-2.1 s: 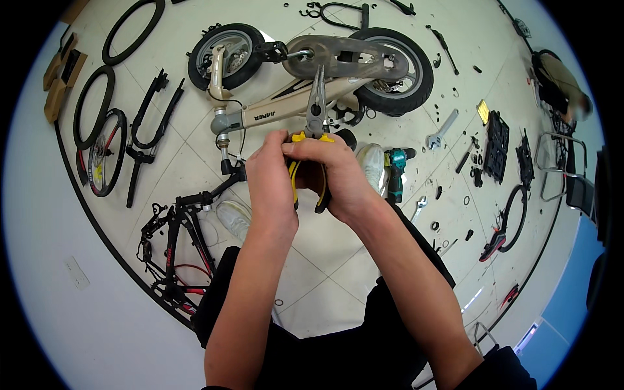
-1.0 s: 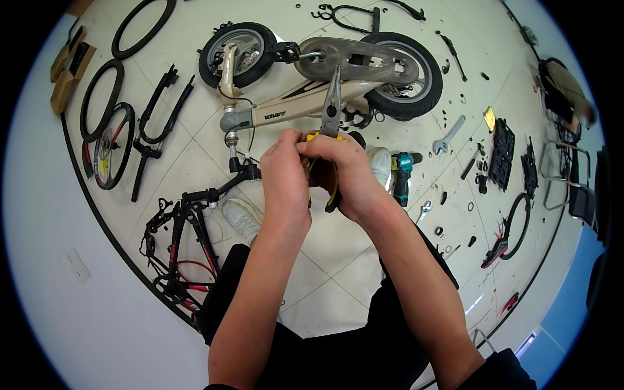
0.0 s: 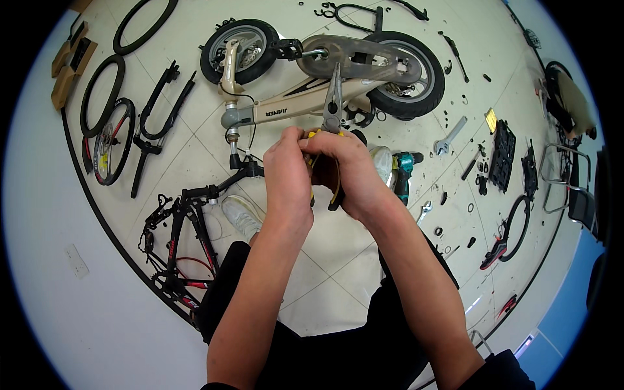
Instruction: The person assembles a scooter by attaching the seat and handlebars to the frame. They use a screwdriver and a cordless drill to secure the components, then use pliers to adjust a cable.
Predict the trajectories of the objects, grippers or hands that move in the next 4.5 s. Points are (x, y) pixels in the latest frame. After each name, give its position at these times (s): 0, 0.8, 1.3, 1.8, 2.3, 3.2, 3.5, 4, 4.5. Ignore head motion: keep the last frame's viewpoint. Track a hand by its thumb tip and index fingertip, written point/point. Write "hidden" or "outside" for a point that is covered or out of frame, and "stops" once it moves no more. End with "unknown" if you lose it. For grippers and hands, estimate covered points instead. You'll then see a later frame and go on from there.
yellow-handled needle-nose pliers: (331, 128) (328, 129) (328, 127) (328, 128) (327, 127) (328, 126) (330, 124) (359, 118) (349, 106)
left hand: (297, 127)/(309, 141) (298, 129)/(310, 142) (296, 129)/(308, 142) (296, 130)/(310, 142) (295, 129)/(311, 137) (293, 129)/(311, 137) (295, 123)/(313, 131) (328, 123)/(329, 127) (323, 113)/(330, 141)
right hand: (307, 137)/(310, 159) (307, 138)/(305, 156) (306, 138)/(306, 158) (306, 138)/(306, 158) (307, 138)/(305, 156) (307, 139)/(303, 152) (310, 137)/(303, 148) (337, 121)/(332, 129) (339, 101)/(336, 123)

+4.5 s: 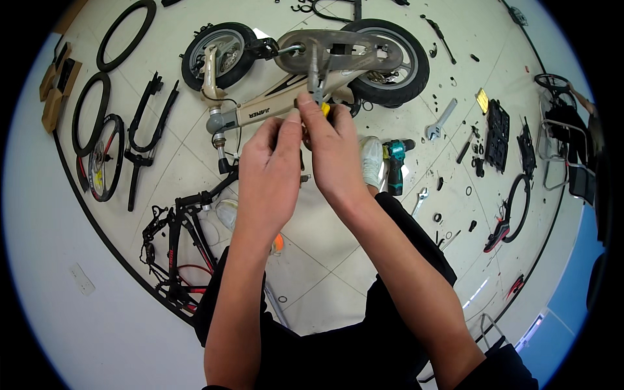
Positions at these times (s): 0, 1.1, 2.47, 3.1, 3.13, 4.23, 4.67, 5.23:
yellow-handled needle-nose pliers: (318, 100) (269, 125) (290, 124) (286, 126) (285, 126) (291, 125) (270, 114) (279, 115)
left hand: (289, 112)/(301, 139) (247, 131)/(272, 154) (270, 120)/(285, 156) (266, 119)/(276, 160) (264, 118)/(275, 160) (265, 118)/(288, 153) (228, 114)/(278, 141) (246, 116)/(285, 145)
right hand: (306, 97)/(309, 119) (300, 111)/(283, 161) (308, 152)/(315, 150) (304, 154)/(309, 154) (301, 152)/(309, 154) (314, 101)/(285, 131) (333, 78)/(294, 102) (323, 89)/(295, 114)

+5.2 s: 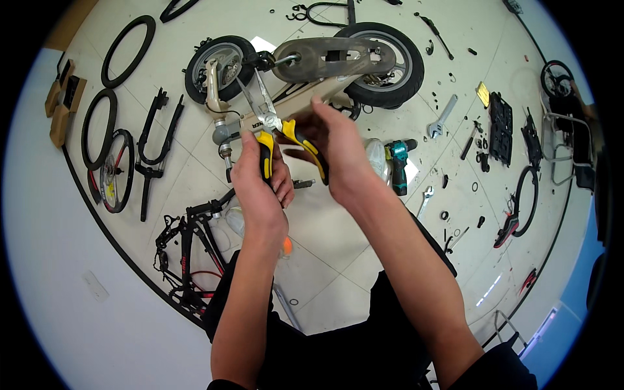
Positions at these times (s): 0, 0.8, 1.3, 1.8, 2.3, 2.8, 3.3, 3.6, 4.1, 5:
yellow-handled needle-nose pliers: (273, 128) (287, 133) (285, 133) (274, 130) (282, 131) (281, 128) (231, 131) (196, 134) (210, 141) (227, 149)
left hand: (243, 131)/(280, 155) (264, 132)/(290, 159) (274, 135)/(288, 159) (267, 137)/(280, 155) (284, 137)/(289, 138) (286, 147)/(300, 129) (232, 136)/(258, 111) (172, 143)/(227, 92) (182, 159)/(251, 103) (204, 147)/(248, 141)
right hand: (313, 101)/(289, 125) (307, 120)/(292, 153) (310, 119)/(291, 145) (306, 115)/(286, 139) (304, 118)/(287, 134) (311, 109)/(298, 113) (325, 104)/(313, 105) (287, 142)/(284, 141) (268, 238)/(270, 230) (264, 241)/(261, 230)

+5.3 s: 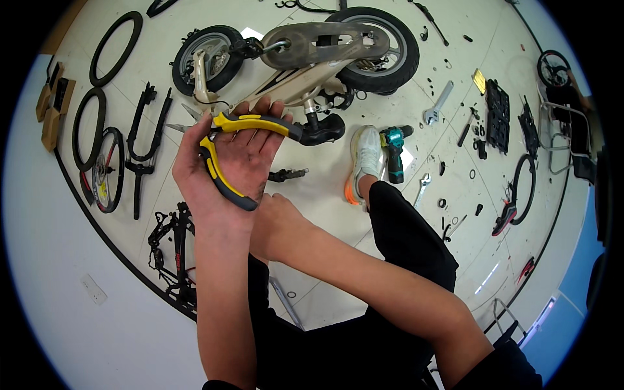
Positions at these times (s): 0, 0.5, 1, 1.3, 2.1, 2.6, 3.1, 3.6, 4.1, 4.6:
yellow-handled needle-nose pliers: (212, 133) (222, 125) (222, 127) (200, 130) (272, 114) (268, 117) (265, 120) (275, 125) (273, 120) (268, 120)
left hand: (201, 119)/(251, 101) (217, 124)/(251, 105) (227, 119)/(251, 105) (233, 157)/(244, 93) (287, 122)/(284, 147) (281, 123)/(281, 145) (278, 130)/(277, 145) (287, 137)/(289, 143) (282, 130)/(283, 145) (270, 142)/(272, 145)
right hand: (260, 234)/(255, 221) (255, 226)/(253, 217) (267, 212)/(266, 207) (309, 97)/(310, 101) (309, 93)/(315, 127) (289, 120)/(288, 133) (292, 108)/(290, 128) (296, 118)/(280, 140) (299, 100)/(301, 133) (297, 105)/(299, 134)

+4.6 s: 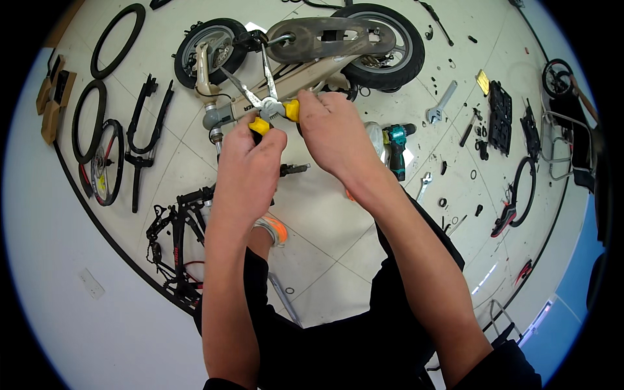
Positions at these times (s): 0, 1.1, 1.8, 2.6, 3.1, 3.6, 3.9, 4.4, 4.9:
yellow-handled needle-nose pliers: (273, 112) (230, 117) (208, 113) (248, 108) (281, 87) (268, 96) (272, 80) (309, 79) (293, 84)
left hand: (275, 135)/(277, 138) (245, 106)/(249, 115) (223, 102)/(231, 107) (248, 98)/(241, 118) (243, 98)/(257, 139) (234, 105)/(242, 147) (219, 97)/(255, 134) (236, 97)/(279, 126) (243, 95)/(272, 102)
right hand: (303, 98)/(305, 128) (252, 140)/(270, 136) (237, 132)/(251, 133) (272, 98)/(268, 131) (313, 75)/(299, 118) (296, 85)/(294, 125) (282, 90)/(297, 107) (276, 93)/(297, 102) (268, 100)/(292, 105)

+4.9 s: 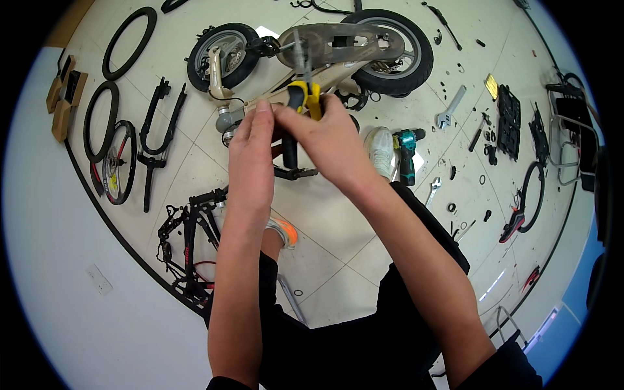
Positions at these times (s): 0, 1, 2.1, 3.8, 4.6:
yellow-handled needle-nose pliers: (305, 91) (289, 114) (264, 104) (263, 102) (267, 94)
left hand: (258, 101)/(285, 108) (278, 110)/(284, 153) (255, 105)/(268, 113) (266, 106)/(277, 121) (283, 115)/(274, 121)
right hand: (281, 106)/(304, 110) (295, 111)/(311, 148) (272, 170)/(305, 101) (278, 129)/(281, 105) (278, 155)/(306, 93)

